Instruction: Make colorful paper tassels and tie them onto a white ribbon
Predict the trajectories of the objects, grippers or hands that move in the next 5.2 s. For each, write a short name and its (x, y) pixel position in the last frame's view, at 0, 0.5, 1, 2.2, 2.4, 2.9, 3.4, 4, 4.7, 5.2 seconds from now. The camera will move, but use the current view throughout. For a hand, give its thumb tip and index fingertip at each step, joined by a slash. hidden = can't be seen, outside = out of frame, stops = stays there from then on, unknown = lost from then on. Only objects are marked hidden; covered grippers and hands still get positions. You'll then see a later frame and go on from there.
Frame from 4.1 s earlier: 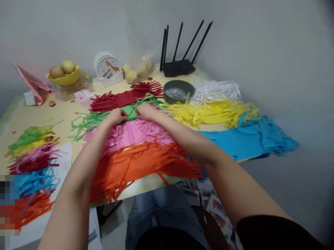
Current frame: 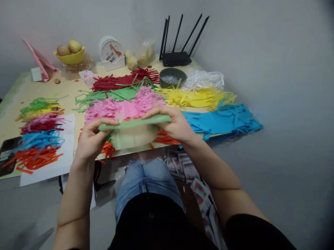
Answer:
left hand: (117, 128)/(115, 126) (114, 136)/(119, 138) (124, 138)/(123, 134) (124, 130)/(122, 129) (121, 132)/(121, 131) (117, 135)/(120, 137) (130, 132)/(131, 130) (124, 130)/(124, 128) (124, 131)/(117, 136) (125, 133)/(121, 132)
right hand: (147, 121)/(143, 121) (157, 131)/(147, 132) (154, 129)/(143, 120) (146, 125)/(146, 123) (151, 124)/(148, 126) (155, 125)/(150, 131) (143, 133)/(150, 134) (145, 124)/(143, 125) (149, 130)/(146, 132) (146, 127)/(144, 126)

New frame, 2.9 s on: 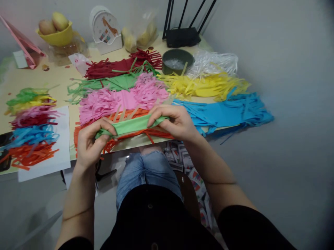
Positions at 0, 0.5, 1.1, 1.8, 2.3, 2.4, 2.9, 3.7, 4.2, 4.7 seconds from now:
green fringed tissue paper sheet: (133, 126) (134, 128) (132, 123) (133, 127) (132, 126) (132, 125) (131, 128) (137, 130) (145, 138) (130, 103)
left hand: (111, 134)/(114, 136) (126, 130)/(127, 127) (119, 128)/(119, 125) (118, 130)/(111, 135) (120, 131)/(116, 130) (120, 131)/(118, 127) (117, 134)/(119, 137) (124, 133)/(126, 135) (121, 127)/(124, 124) (117, 98)/(118, 94)
right hand: (155, 122)/(149, 129) (141, 133)/(149, 133) (143, 121)/(141, 121) (148, 128)/(144, 130) (144, 124)/(142, 123) (143, 125)/(138, 122) (144, 129)/(140, 130) (145, 137)/(135, 128) (125, 135)/(127, 134) (126, 98)/(119, 100)

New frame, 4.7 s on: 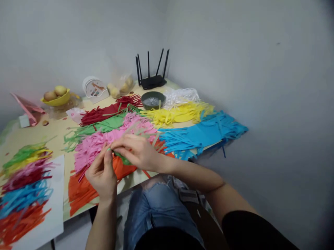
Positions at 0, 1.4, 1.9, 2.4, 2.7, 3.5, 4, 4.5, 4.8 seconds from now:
green fringed tissue paper sheet: (119, 153) (115, 159) (111, 170) (111, 174) (112, 176) (114, 174) (117, 181) stops
left hand: (109, 151)/(109, 147) (109, 149)/(108, 148) (106, 161)/(106, 161) (108, 165)/(110, 165) (108, 165)/(110, 166) (108, 163)/(108, 162) (112, 164)/(110, 164) (116, 164)/(112, 165) (115, 166)/(113, 167)
right hand: (115, 153)/(110, 154) (112, 150)/(112, 147) (108, 160)/(109, 160) (111, 162)/(111, 164) (110, 165)/(110, 162) (108, 161)/(111, 163) (110, 161)/(113, 163) (114, 162)/(117, 164) (113, 165)/(113, 164)

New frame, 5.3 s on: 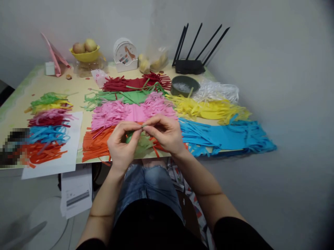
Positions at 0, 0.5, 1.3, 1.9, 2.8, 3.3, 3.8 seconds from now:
green fringed tissue paper sheet: (142, 141) (144, 145) (142, 142) (135, 146) (41, 90) (58, 87) (74, 85)
left hand: (140, 130)/(140, 129) (142, 129)/(140, 129) (143, 132)/(139, 126) (135, 139)/(130, 137) (64, 89)/(62, 93) unknown
right hand: (142, 129)/(141, 128) (143, 128)/(143, 127) (142, 127)/(143, 130) (142, 129)/(142, 132) (177, 134)/(172, 134) (222, 74)/(226, 72) (241, 56)/(243, 58)

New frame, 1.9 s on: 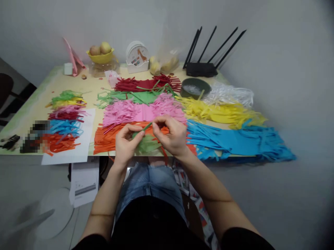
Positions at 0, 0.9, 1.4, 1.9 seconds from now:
green fringed tissue paper sheet: (147, 140) (65, 86) (79, 84) (92, 83)
left hand: (147, 133)/(141, 132) (82, 87)/(80, 90) unknown
right hand: (154, 125)/(153, 128) (186, 134)/(181, 133) (238, 77)/(242, 74) (259, 58)/(261, 60)

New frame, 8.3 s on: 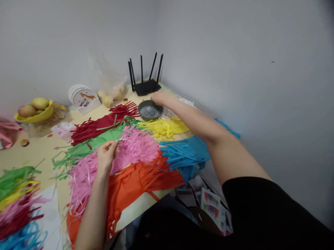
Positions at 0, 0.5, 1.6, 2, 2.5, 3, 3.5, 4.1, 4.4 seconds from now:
thin white ribbon: (88, 172) (86, 181) (83, 212) (85, 206) (91, 202) (92, 199) (92, 202) (89, 204) (84, 207)
small clear plastic piece: hidden hidden (106, 197) (113, 196) (113, 198) (119, 199) (115, 200) (113, 197) (103, 202)
left hand: (119, 140)/(119, 145) (116, 156)/(115, 162) (106, 209)/(109, 209) (112, 205)/(114, 207) (116, 202)/(119, 204) (121, 203)/(124, 205) (116, 201)/(120, 202) (115, 200)/(117, 204) (105, 202)/(108, 200)
right hand: (149, 102)/(149, 105) (117, 150)/(117, 151) (100, 205)/(109, 200) (108, 200)/(117, 199) (111, 201)/(117, 197) (115, 200)/(116, 193) (118, 176)/(123, 172) (112, 196)/(119, 193) (117, 224)/(121, 222)

